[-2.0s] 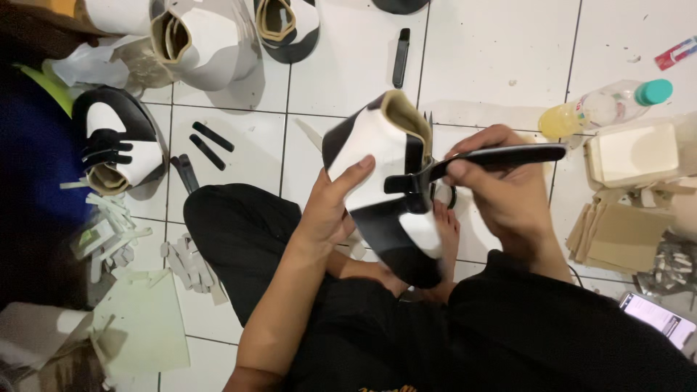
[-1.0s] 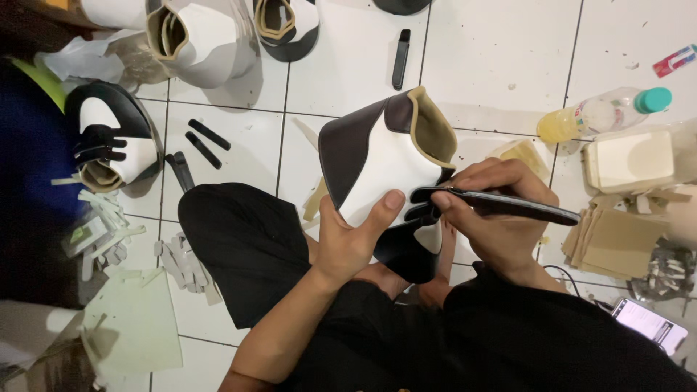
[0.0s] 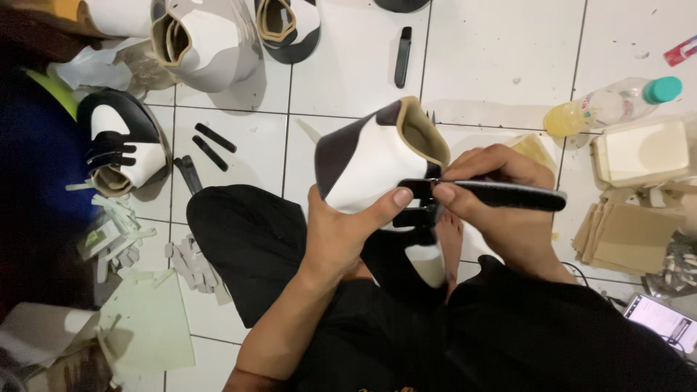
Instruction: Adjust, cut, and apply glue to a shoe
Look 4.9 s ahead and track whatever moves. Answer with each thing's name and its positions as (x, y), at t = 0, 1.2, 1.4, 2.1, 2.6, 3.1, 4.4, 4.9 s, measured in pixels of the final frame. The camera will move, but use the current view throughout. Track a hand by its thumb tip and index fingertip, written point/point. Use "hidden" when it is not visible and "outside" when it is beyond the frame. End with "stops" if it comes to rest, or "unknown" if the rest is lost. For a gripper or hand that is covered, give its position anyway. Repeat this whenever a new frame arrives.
black and white shoe upper: (387, 191) (387, 186) (389, 185) (405, 172) (400, 182) (464, 133) (500, 106) (488, 103)
black velcro strap: (482, 193) (471, 179) (474, 182) (471, 167) (431, 218) (449, 169) (460, 182) (455, 179)
left hand: (416, 208)/(388, 169) (407, 183)/(385, 144) (402, 183)/(385, 142) (419, 165)/(403, 121) (335, 225)/(365, 232) (364, 149)/(363, 148) (436, 179)/(409, 232) (435, 186)/(434, 236)
right hand: (436, 194)/(455, 184) (437, 184)/(463, 184) (438, 186)/(469, 180) (448, 172)/(465, 164) (454, 220)/(459, 210) (458, 182)/(471, 171) (449, 197)/(473, 201) (446, 196)/(466, 196)

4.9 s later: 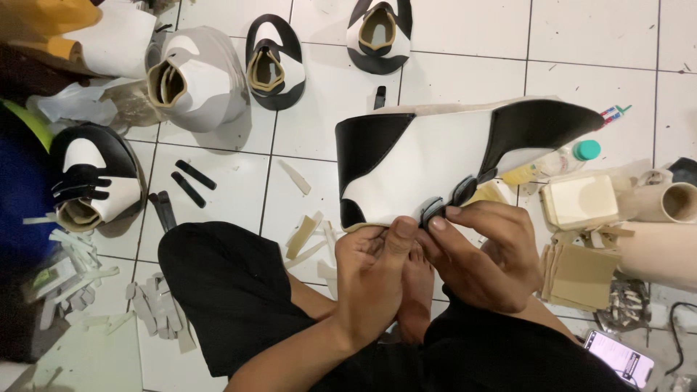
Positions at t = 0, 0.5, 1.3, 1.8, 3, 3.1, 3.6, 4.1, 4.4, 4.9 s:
black and white shoe upper: (452, 156) (451, 154) (387, 206) (385, 219) (369, 209) (370, 209) (373, 229) (360, 196) (350, 140) (385, 191)
black velcro strap: (428, 217) (415, 208) (371, 182) (393, 185) (401, 216) (399, 214) (403, 208) (396, 210) (373, 198) (380, 246)
left hand: (411, 223)/(411, 268) (426, 223)/(413, 237) (398, 188)/(380, 160) (331, 185)/(363, 176) (388, 236)/(374, 207) (396, 240)/(376, 208) (389, 239)/(379, 218) (340, 211)/(356, 187) (334, 160)/(329, 147) (356, 216)/(357, 196)
right hand: (420, 232)/(437, 231) (418, 240)/(420, 227) (410, 186)/(400, 189) (439, 188)/(412, 180) (387, 223)/(402, 211) (387, 217)/(398, 212) (380, 216)/(390, 221) (415, 189)/(405, 199) (408, 201)/(377, 207) (408, 210)/(403, 198)

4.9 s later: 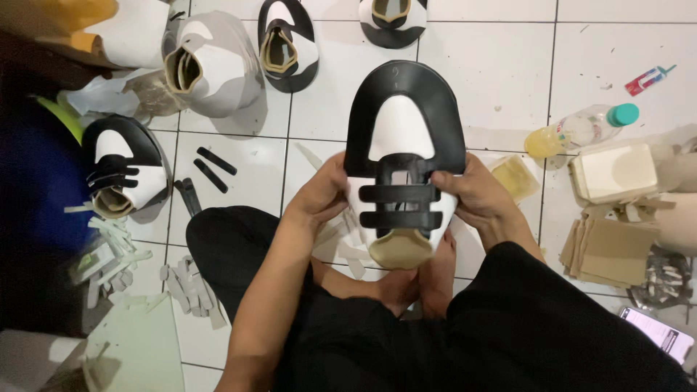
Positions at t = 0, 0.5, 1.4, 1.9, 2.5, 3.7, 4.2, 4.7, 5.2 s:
black and white shoe upper: (404, 163) (403, 179) (399, 170) (405, 166) (382, 186) (100, 173) (108, 181) stops
black velcro strap: (401, 220) (393, 238) (400, 215) (407, 213) (370, 161) (89, 190) (97, 198) stops
black and white shoe upper: (393, 19) (393, 19) (393, 19) (393, 19) (393, 19) (393, 19) (393, 19) outside (371, 187)
left hand: (375, 190)/(376, 169) (371, 212)/(383, 167) (347, 161)/(386, 158) (381, 213)/(389, 181) (365, 236)/(344, 202) (121, 219)/(113, 208) (283, 126)/(267, 110) (380, 5)/(384, 7) (370, 243)/(380, 236)
right hand: (428, 183)/(423, 171) (437, 223)/(410, 188) (439, 197)/(420, 182) (442, 222)/(421, 175) (434, 178)/(401, 181) (389, 217)/(371, 220) (384, 209)/(370, 216) (417, 207)/(398, 209) (412, 122)/(432, 113)

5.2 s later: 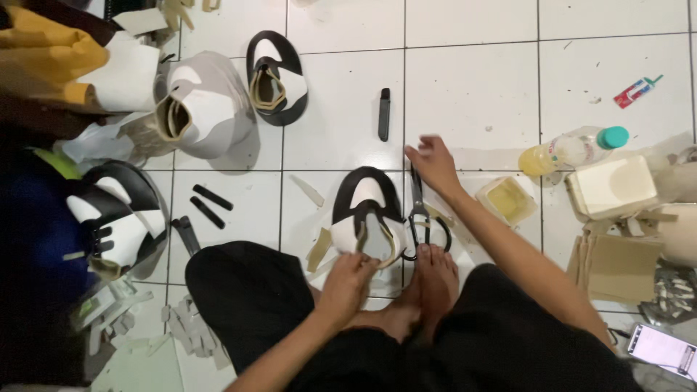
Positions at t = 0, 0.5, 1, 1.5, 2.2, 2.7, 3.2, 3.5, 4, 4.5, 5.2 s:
black and white shoe upper: (368, 218) (372, 211) (354, 199) (432, 192) (393, 216) (397, 209) (395, 215) (388, 215) (358, 238) (414, 200) (385, 226)
black velcro strap: (384, 115) (381, 117) (436, 149) (443, 182) (460, 265) (458, 274) (451, 270) (447, 257) (436, 262) (496, 255) (439, 255)
left hand: (370, 278)/(380, 270) (378, 241)/(340, 224) (328, 234)/(314, 211) (339, 285)/(344, 208) (371, 252)/(384, 253) (382, 266)/(376, 276) (383, 254)/(395, 246) (376, 242)/(389, 234) (399, 218)/(336, 219) (402, 137)/(397, 178) (349, 185)/(407, 193)
right hand: (404, 152)/(423, 141) (378, 108)/(389, 100) (436, 133)/(435, 134) (469, 205)/(450, 195) (443, 285)/(432, 272) (440, 303)/(443, 269) (437, 298)/(445, 259) (446, 282)/(466, 253) (436, 276)/(443, 243) (504, 234)/(497, 231) (442, 262)/(462, 224)

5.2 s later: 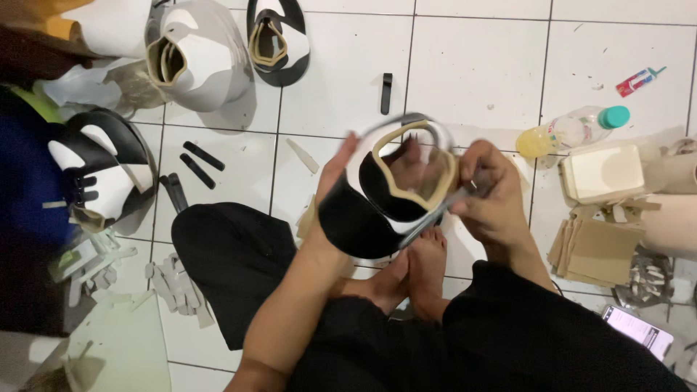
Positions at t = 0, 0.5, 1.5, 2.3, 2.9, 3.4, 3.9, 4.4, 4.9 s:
black and white shoe upper: (387, 185) (386, 171) (400, 203) (401, 204) (403, 204) (402, 201) (395, 200) (396, 204) (410, 196)
black velcro strap: (441, 212) (488, 196) (452, 228) (476, 227) (476, 228) (473, 218) (458, 198) (432, 229) (432, 235)
left hand: (354, 138)/(414, 149) (320, 133)/(370, 112) (382, 198)/(389, 170) (432, 251)/(416, 209) (430, 246)/(417, 199) (422, 221)/(395, 169) (412, 205)/(398, 157) (326, 202)/(389, 199) (352, 181)/(366, 170)
right hand: (445, 217)/(467, 183) (509, 201)/(518, 186) (459, 244)/(469, 227) (476, 243)/(480, 226) (473, 244)/(478, 233) (472, 237)/(472, 228) (469, 214)/(475, 201) (484, 230)/(487, 218) (462, 237)/(459, 224)

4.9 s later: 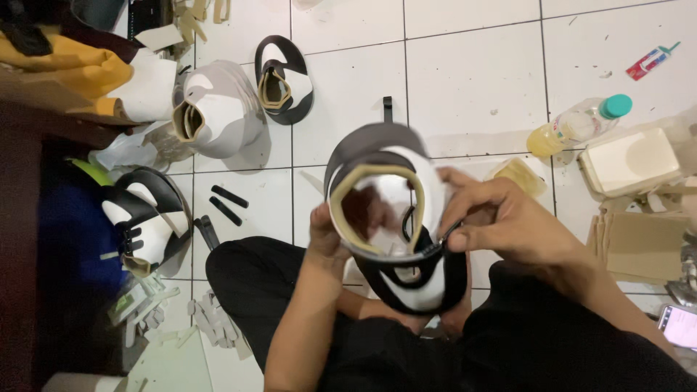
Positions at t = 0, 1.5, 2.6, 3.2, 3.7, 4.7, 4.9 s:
black and white shoe upper: (394, 218) (438, 175) (431, 183) (419, 190) (410, 191) (415, 217) (410, 209)
black velcro strap: (419, 253) (440, 240) (438, 241) (425, 245) (421, 238) (405, 230) (403, 225)
left hand: (339, 211)/(354, 198) (414, 246)/(382, 273) (421, 262)/(382, 289) (404, 255)/(375, 286) (412, 260)/(375, 281) (409, 252)/(368, 244) (412, 231)/(354, 243)
right hand: (447, 251)/(445, 239) (449, 246)/(466, 242) (425, 247)/(459, 241) (429, 250)/(455, 228) (422, 252)/(444, 223) (423, 217)/(438, 220) (420, 218)/(435, 223)

